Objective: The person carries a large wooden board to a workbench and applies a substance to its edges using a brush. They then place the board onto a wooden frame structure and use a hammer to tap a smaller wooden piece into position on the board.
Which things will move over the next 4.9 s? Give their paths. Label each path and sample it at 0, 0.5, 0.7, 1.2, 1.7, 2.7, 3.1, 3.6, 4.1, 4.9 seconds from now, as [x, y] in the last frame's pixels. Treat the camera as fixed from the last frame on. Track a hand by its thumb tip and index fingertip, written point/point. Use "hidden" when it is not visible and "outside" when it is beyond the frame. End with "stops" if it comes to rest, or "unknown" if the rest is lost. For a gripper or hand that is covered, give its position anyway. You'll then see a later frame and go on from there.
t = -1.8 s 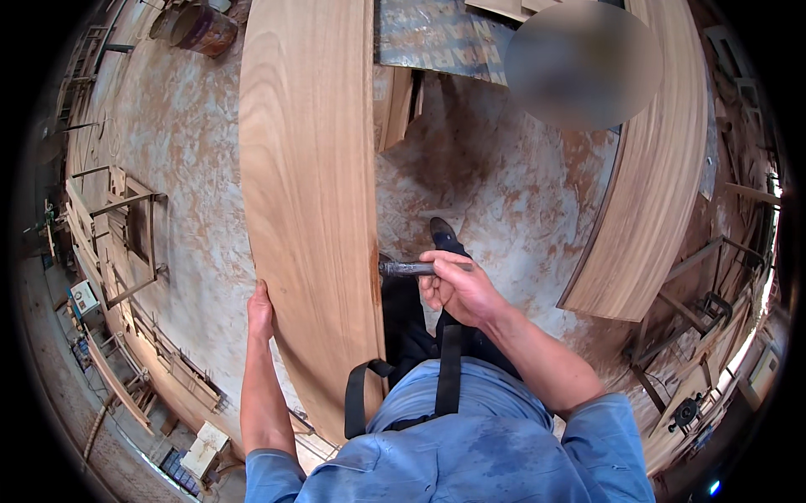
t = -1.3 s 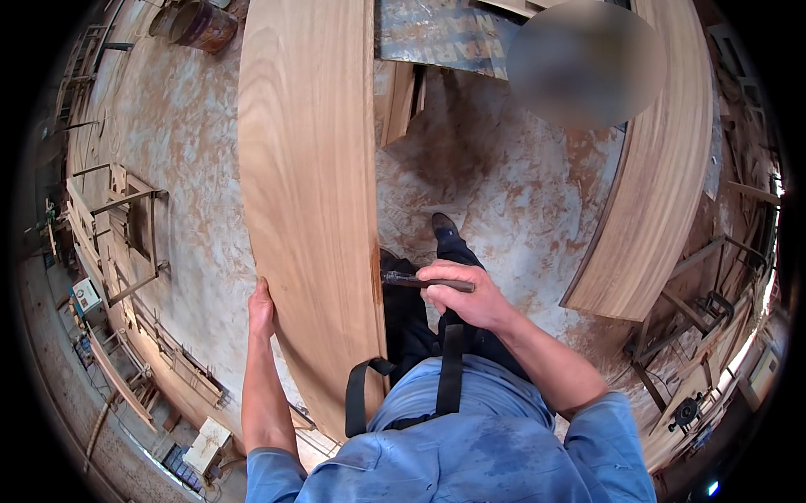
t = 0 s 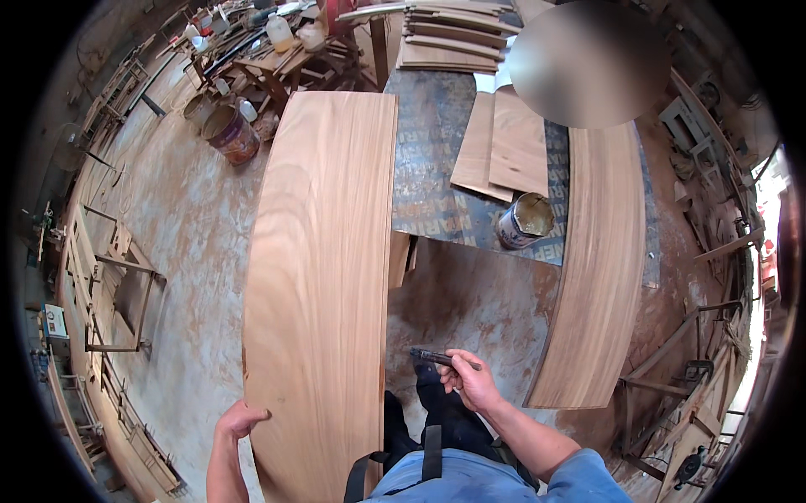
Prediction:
large wooden board: [317, 302] [286, 318] [266, 323] [193, 322] [134, 315] [203, 346] [183, 365] [174, 371] [171, 365] [188, 328]
dark-handled glue brush: [443, 358] [574, 240] [544, 213] [546, 198] [555, 213] [585, 357] [535, 346] [501, 335] [490, 344] [466, 433]
left hand: [268, 412]/[273, 396] [241, 454]/[243, 439] [228, 462]/[229, 445] [198, 456]/[197, 443] [101, 389]/[107, 387] [127, 406]/[131, 387] [121, 429]/[124, 410] [117, 438]/[119, 422] [114, 432]/[117, 415] [96, 393]/[101, 385]
right hand: [454, 357]/[444, 351] [590, 239]/[579, 236] [541, 210]/[542, 207] [554, 184]/[553, 186] [588, 209]/[572, 206] [618, 346]/[594, 354] [571, 331]/[541, 338] [530, 320]/[507, 327] [512, 332]/[494, 335] [476, 435]/[469, 423]

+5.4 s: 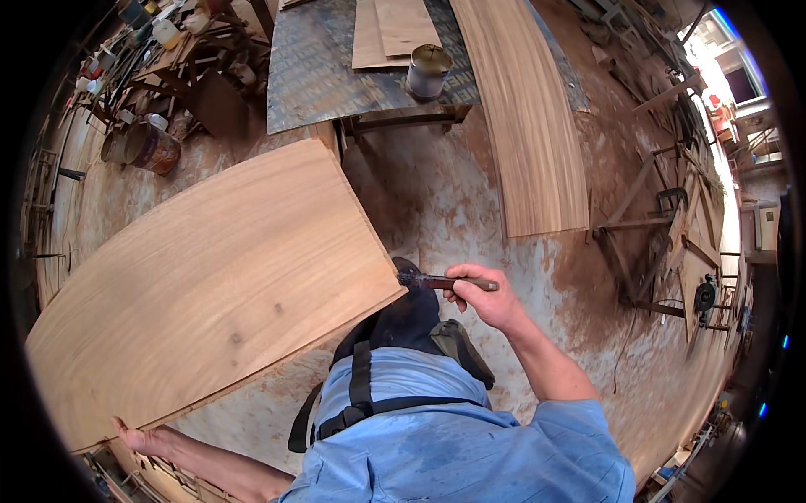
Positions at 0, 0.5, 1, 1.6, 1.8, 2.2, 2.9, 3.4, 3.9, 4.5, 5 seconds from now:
large wooden board: [170, 302] [178, 303] [185, 306] [197, 301] [199, 298] [209, 293] [217, 304] [212, 320] [229, 325] [243, 330] [250, 356]
dark-handled glue brush: [448, 283] [451, 299] [460, 301] [489, 287] [478, 299] [480, 302] [486, 303] [435, 208] [423, 200] [423, 216] [453, 59]
left hand: [114, 417]/[113, 406] [116, 403]/[120, 394] [120, 400]/[123, 392] [124, 392]/[127, 385] [126, 388]/[131, 384] [139, 384]/[144, 379] [149, 388]/[152, 379] [142, 397]/[145, 384] [168, 396]/[172, 385] [186, 401]/[187, 393] [208, 415]/[210, 403]
right hand: [455, 284]/[446, 278] [453, 304]/[447, 294] [470, 288]/[459, 291] [502, 276]/[488, 282] [495, 286]/[478, 290] [503, 293]/[487, 295] [512, 289]/[493, 296] [465, 204]/[447, 207] [450, 201]/[437, 196] [440, 206]/[428, 200] [469, 48]/[461, 57]

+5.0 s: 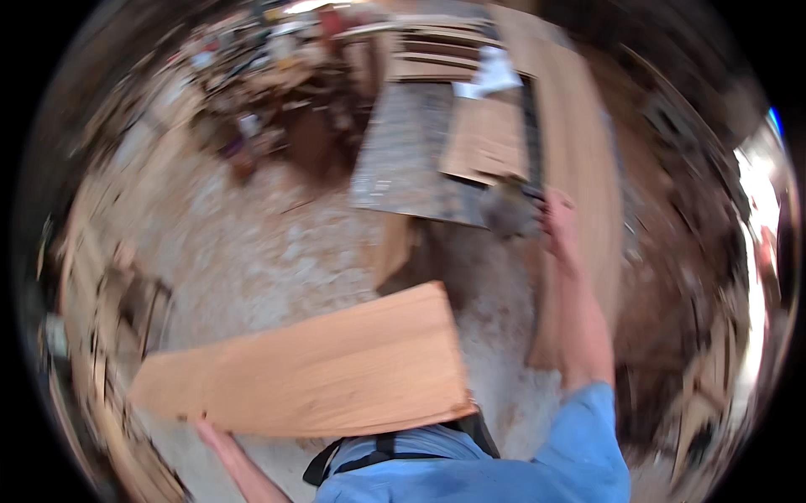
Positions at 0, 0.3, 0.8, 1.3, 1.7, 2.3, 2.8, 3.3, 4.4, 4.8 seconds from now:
large wooden board: [258, 380] [229, 393] [170, 383] [100, 367] [64, 333] [47, 301] [49, 280] [92, 235] [54, 250] [53, 247]
left hand: [197, 408]/[203, 399] [205, 418]/[205, 414] [176, 404]/[182, 407] [113, 380]/[119, 387] [78, 347]/[83, 346] [54, 328]/[53, 330] [49, 301]/[48, 303] [75, 249]/[76, 257] [48, 254]/[49, 256] [48, 260]/[48, 261]
right hand: [549, 188]/[539, 194] [590, 189]/[584, 196] [417, 153]/[413, 154] [250, 163]/[254, 161] [140, 221]/[136, 215] [83, 251]/[81, 243] [71, 266]/[77, 273] [112, 245]/[119, 254] [65, 234]/[61, 231] [55, 241]/[52, 241]

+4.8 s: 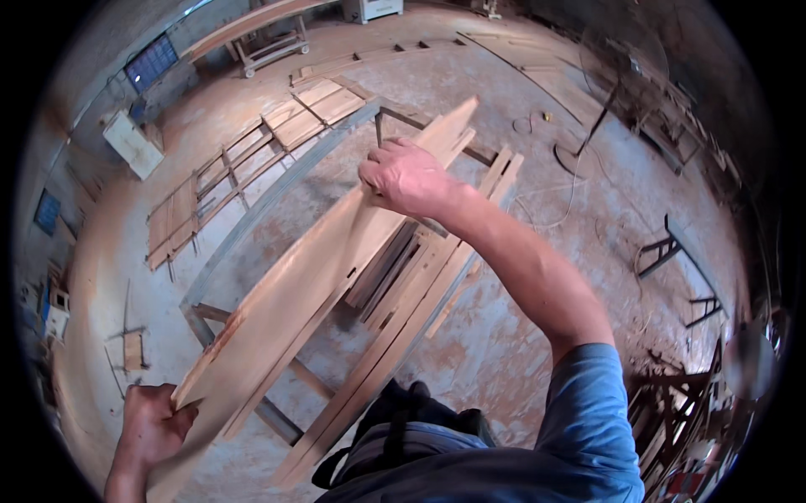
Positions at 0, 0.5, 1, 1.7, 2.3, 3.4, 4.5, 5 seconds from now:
large wooden board: [290, 299] [273, 206] [315, 186] [318, 184] [312, 203] [287, 236] [219, 321] [214, 353]
long grooved wooden rail: [350, 274] [350, 274] hidden hidden hidden hidden hidden [241, 326]
left hand: [188, 408]/[181, 401] [169, 330]/[162, 321] [217, 269]/[214, 263] [205, 273]/[203, 261] [239, 269]/[232, 263] [210, 314]/[198, 286] [224, 410]/[214, 406] [206, 421]/[184, 407]
right hand: [376, 200]/[373, 173] [356, 121]/[367, 104] [383, 116]/[389, 106] [382, 111]/[386, 99] [389, 123]/[390, 110] [391, 121]/[388, 111] [247, 258]/[241, 244] [255, 281]/[253, 266]

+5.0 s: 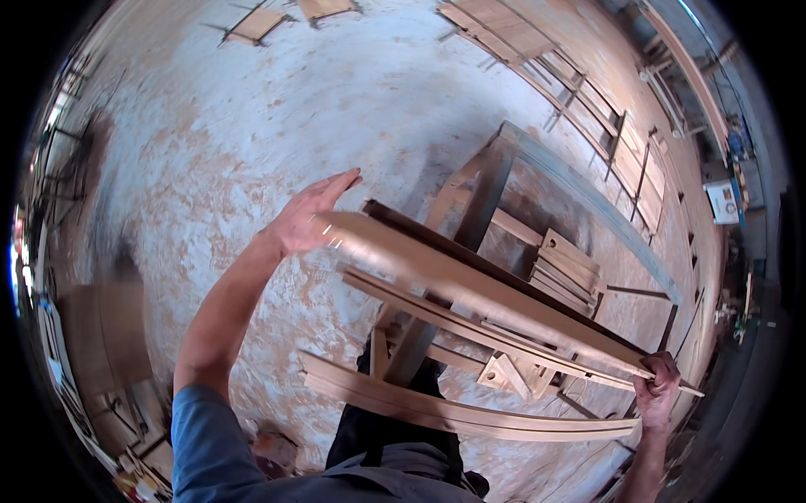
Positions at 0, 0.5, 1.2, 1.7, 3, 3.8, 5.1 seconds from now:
large wooden board: [554, 321] [528, 370] [529, 369] [538, 348] [665, 363] [657, 360] [636, 417]
long grooved wooden rail: [554, 302] [557, 307] [559, 309] [565, 310] hidden hidden [639, 375]
left hand: [351, 226]/[354, 173] [368, 236]/[384, 191] [369, 231]/[384, 205] [370, 225]/[381, 205] [594, 289]/[650, 239] [569, 276]/[610, 222] [442, 399]/[472, 377]
right hand: [633, 369]/[645, 367] [626, 392]/[642, 385] [633, 387]/[649, 375] [643, 366]/[657, 355] [630, 320]/[644, 305] [678, 352]/[698, 339] [603, 428]/[614, 417]

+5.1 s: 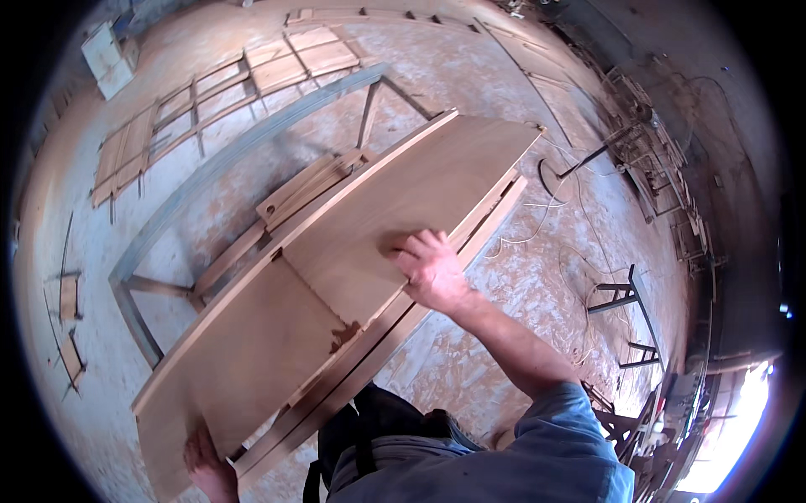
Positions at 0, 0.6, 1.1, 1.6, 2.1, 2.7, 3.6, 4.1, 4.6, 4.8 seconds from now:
large wooden board: [327, 277] [325, 304] [326, 317] [407, 346] stops
claw hammer: hidden hidden hidden hidden hidden hidden hidden hidden [582, 312] [562, 227]
left hand: [220, 456]/[206, 431] [247, 450]/[230, 429] [240, 442]/[229, 422] [294, 424]/[289, 408] [462, 470]/[472, 456] [479, 454]/[485, 437] [380, 458]/[366, 442] [326, 358]/[312, 336] [313, 282]/[288, 241] [318, 256]/[288, 214]
right hand: [407, 281]/[392, 262] [409, 301]/[395, 282] [441, 373]/[450, 352] [440, 496]/[441, 495] outside outside outside [522, 486]/[511, 494] [582, 315]/[575, 320] [561, 224]/[558, 233]

